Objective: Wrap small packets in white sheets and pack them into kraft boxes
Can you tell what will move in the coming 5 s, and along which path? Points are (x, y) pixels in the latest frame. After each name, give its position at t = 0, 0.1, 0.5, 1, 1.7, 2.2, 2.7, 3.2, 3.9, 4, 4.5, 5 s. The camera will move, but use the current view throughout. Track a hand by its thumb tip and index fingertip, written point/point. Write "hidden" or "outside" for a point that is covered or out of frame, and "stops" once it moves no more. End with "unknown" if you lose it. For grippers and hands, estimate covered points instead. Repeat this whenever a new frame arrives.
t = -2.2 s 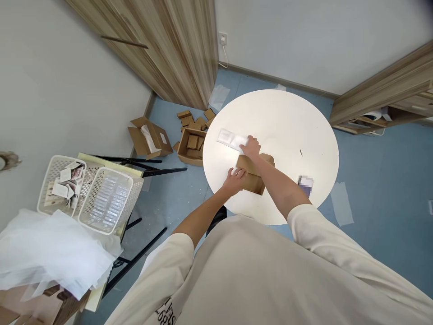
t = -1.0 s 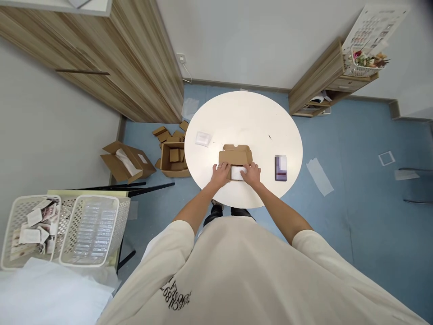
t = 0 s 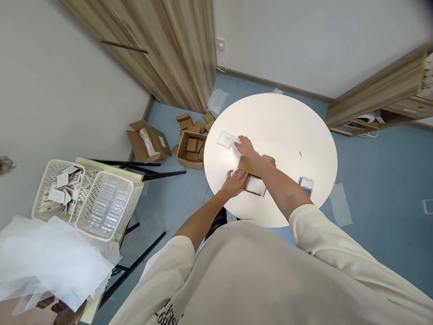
kraft mailer box: (254, 174) (253, 175) (253, 175) (254, 175) (256, 171) (256, 173) (259, 174) (258, 180) (256, 182) (256, 182) (255, 182) (252, 185)
white wrapped packet: (227, 140) (226, 140) (226, 140) (256, 158) (247, 182) (247, 183) (247, 183) (247, 183) (247, 183) (247, 183) (247, 183) hidden
left hand: (243, 189)/(249, 174) (243, 189)/(248, 173) (243, 189)/(247, 173) (243, 189)/(248, 173) (245, 190)/(248, 172) (240, 170)/(237, 163) (242, 162)/(245, 164) (242, 162)/(249, 168) (247, 172)/(247, 172) (246, 172)/(246, 173) (245, 173)/(246, 172) (242, 186)/(244, 176)
right hand: (235, 143)/(237, 139) (231, 141)/(235, 137) (229, 141)/(233, 138) (263, 160)/(265, 158) (253, 182)/(253, 180) (278, 176)/(279, 172) (284, 173)/(274, 171) (289, 179)/(273, 175) (280, 179)/(270, 178) (278, 179)/(270, 178) (273, 181)/(268, 179) (264, 190)/(264, 181)

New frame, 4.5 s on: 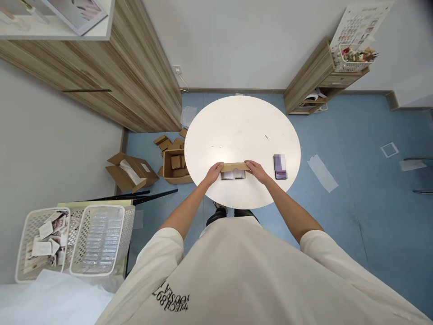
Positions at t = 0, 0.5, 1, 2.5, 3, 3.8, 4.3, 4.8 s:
left hand: (223, 164)/(225, 164) (226, 177)/(225, 168) (227, 180)/(225, 169) (230, 184)/(226, 170) (227, 176)/(226, 168) (226, 173)/(225, 168) (226, 174)/(226, 162) (225, 169)/(225, 163)
right hand: (247, 163)/(244, 163) (244, 174)/(243, 167) (243, 177)/(243, 167) (243, 176)/(245, 169) (245, 175)/(244, 164) (243, 175)/(243, 169) (244, 175)/(245, 163) (244, 169)/(245, 163)

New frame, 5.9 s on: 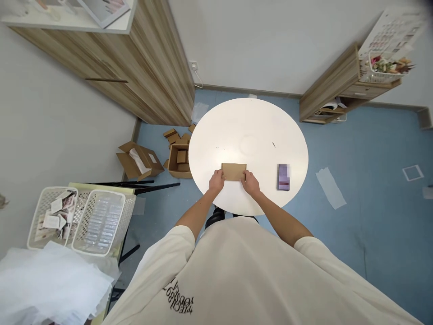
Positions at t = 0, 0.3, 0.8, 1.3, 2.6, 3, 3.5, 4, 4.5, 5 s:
kraft mailer box: (234, 172) (232, 171) (186, 166) (153, 164) hidden hidden hidden hidden hidden hidden
clear plastic case: hidden hidden hidden hidden hidden hidden (102, 208) (96, 209) (81, 210) (150, 188)
left hand: (224, 177)/(224, 175) (222, 179)/(221, 175) (179, 178)/(179, 172) (151, 180)/(152, 174) (107, 226)/(105, 217) (100, 221)/(101, 210) (97, 221)/(100, 210) (97, 220)/(95, 209) (88, 209)/(82, 206) (143, 188)/(143, 182)
right hand: (242, 179)/(243, 173) (241, 177)/(241, 172) (199, 173)/(198, 166) (169, 168)/(168, 162) (113, 209)/(113, 207) (106, 203)/(106, 199) (105, 203)/(103, 199) (96, 203)/(94, 200) (89, 209)/(77, 209) (150, 183)/(153, 177)

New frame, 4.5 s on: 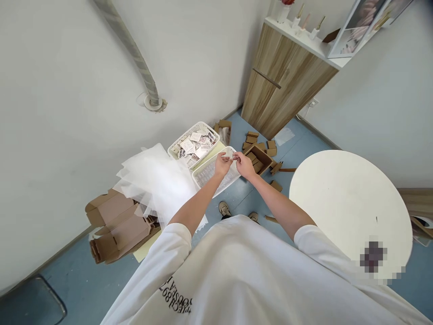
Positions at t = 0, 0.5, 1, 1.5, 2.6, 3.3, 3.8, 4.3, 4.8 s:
clear plastic case: (229, 157) (285, 179) (333, 220) (335, 222) (338, 219) stops
left hand: (232, 160)/(226, 154) (279, 176)/(281, 171) (320, 219)/(322, 212) (331, 228)/(328, 217) (338, 221)/(335, 214) (341, 219)/(334, 212) (339, 219)/(331, 205) (329, 224)/(331, 211) (327, 223)/(330, 212)
right hand: (239, 162)/(233, 156) (293, 178)/(293, 174) (340, 223)/(340, 219) (341, 227)/(338, 222) (342, 226)/(337, 219) (342, 225)/(336, 220) (343, 226)/(336, 218) (351, 215)/(341, 214) (349, 221)/(343, 215)

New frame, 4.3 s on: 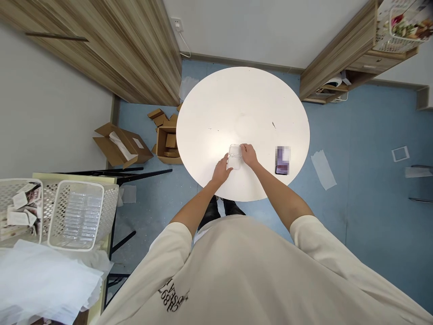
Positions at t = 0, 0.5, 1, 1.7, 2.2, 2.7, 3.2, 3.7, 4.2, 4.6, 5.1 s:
small card of press-on nails: hidden hidden hidden hidden hidden hidden (37, 208) (24, 212) (51, 187) (141, 170) (230, 161)
left hand: (232, 168)/(228, 153) (230, 168)/(228, 156) (224, 170)/(224, 162) (178, 180)/(178, 172) (89, 199)/(89, 188) (24, 221)/(24, 212) (38, 215)/(37, 206) (16, 219)/(12, 214) (47, 192)/(39, 188) (131, 168)/(128, 162) (214, 167)/(216, 162)
right hand: (243, 145)/(239, 148) (244, 152)/(242, 147) (249, 162)/(245, 158) (197, 167)/(193, 166) (94, 187)/(95, 186) (25, 207)/(28, 206) (28, 210)/(39, 205) (23, 211)/(21, 211) (39, 183)/(39, 180) (139, 165)/(140, 166) (236, 162)/(237, 163)

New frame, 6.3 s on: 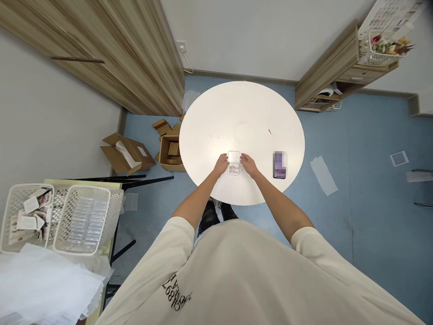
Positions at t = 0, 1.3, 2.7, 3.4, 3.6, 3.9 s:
left hand: (229, 163)/(228, 154) (226, 177)/(232, 173) (198, 185)/(203, 176) (116, 247)/(117, 234) (82, 276)/(82, 263) (62, 298)/(55, 284)
right hand: (241, 161)/(241, 153) (240, 177)/(234, 175) (216, 177)/(211, 173) (123, 231)/(119, 229) (97, 259)/(95, 259) (74, 276)/(72, 276)

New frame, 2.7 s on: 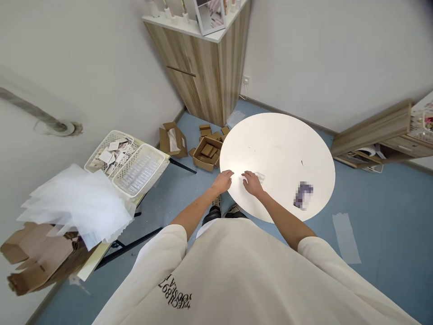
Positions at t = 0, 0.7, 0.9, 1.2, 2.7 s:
white foam sheet: hidden (99, 201) (99, 201) (99, 201) (105, 193)
left hand: (230, 179)/(235, 174) (156, 197)/(160, 188) (126, 208)/(130, 198) (105, 217)/(107, 204) (105, 212)/(107, 201)
right hand: (245, 180)/(241, 175) (165, 189)/(162, 186) (139, 200)/(137, 200) (119, 206)/(118, 205) (108, 193)/(104, 193)

